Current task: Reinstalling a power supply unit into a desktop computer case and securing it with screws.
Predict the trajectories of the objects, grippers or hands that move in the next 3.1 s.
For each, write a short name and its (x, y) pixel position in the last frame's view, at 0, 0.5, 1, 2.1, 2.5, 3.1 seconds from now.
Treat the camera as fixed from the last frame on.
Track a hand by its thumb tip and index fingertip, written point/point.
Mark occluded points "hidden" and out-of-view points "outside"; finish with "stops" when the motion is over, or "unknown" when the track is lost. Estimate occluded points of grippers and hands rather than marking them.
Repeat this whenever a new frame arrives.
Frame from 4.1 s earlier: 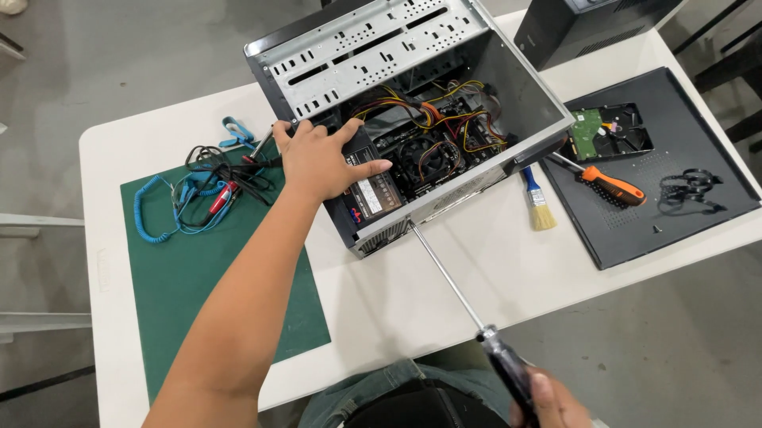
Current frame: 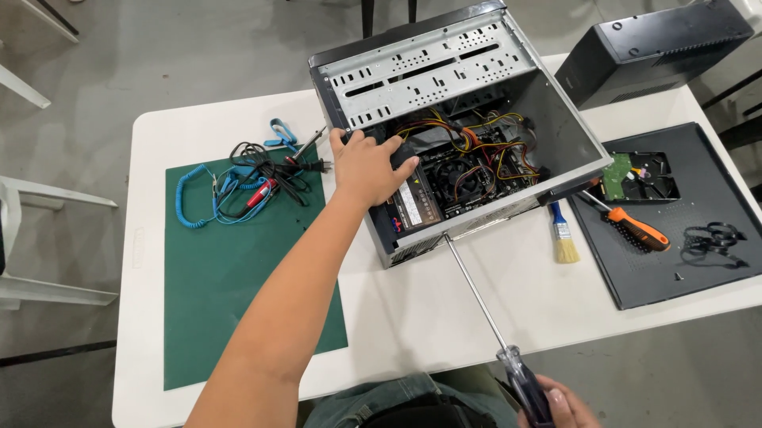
long screwdriver with black and clear handle: (506, 351) (523, 344) (514, 347) (505, 349) (496, 354) (493, 347)
left hand: (417, 156)/(400, 140) (418, 156)/(400, 141) (418, 156)/(399, 142) (417, 158)/(399, 143) (419, 156)/(382, 161) (418, 155)/(381, 162)
right hand: (527, 390)/(510, 379) (571, 383)/(544, 380) (550, 392)/(540, 371) (512, 390)/(516, 375) (530, 380)/(492, 396) (519, 368)/(489, 395)

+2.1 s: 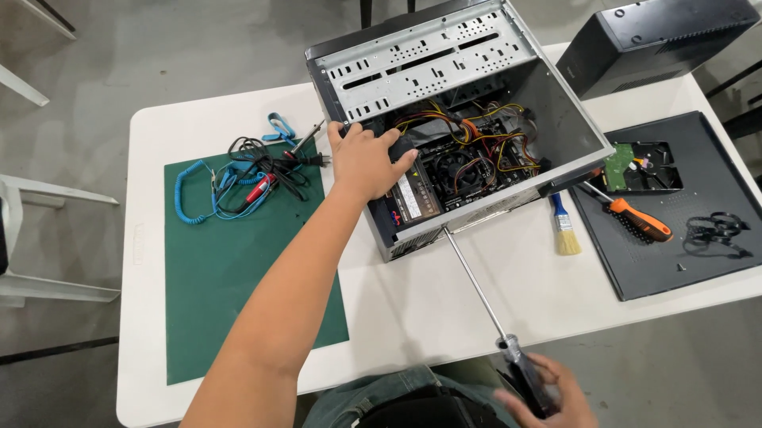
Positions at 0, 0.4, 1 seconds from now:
left hand: (415, 149)/(396, 135) (417, 148)/(380, 154) (416, 146)/(378, 154)
right hand: (512, 380)/(516, 365) (530, 370)/(492, 386) (519, 358)/(489, 385)

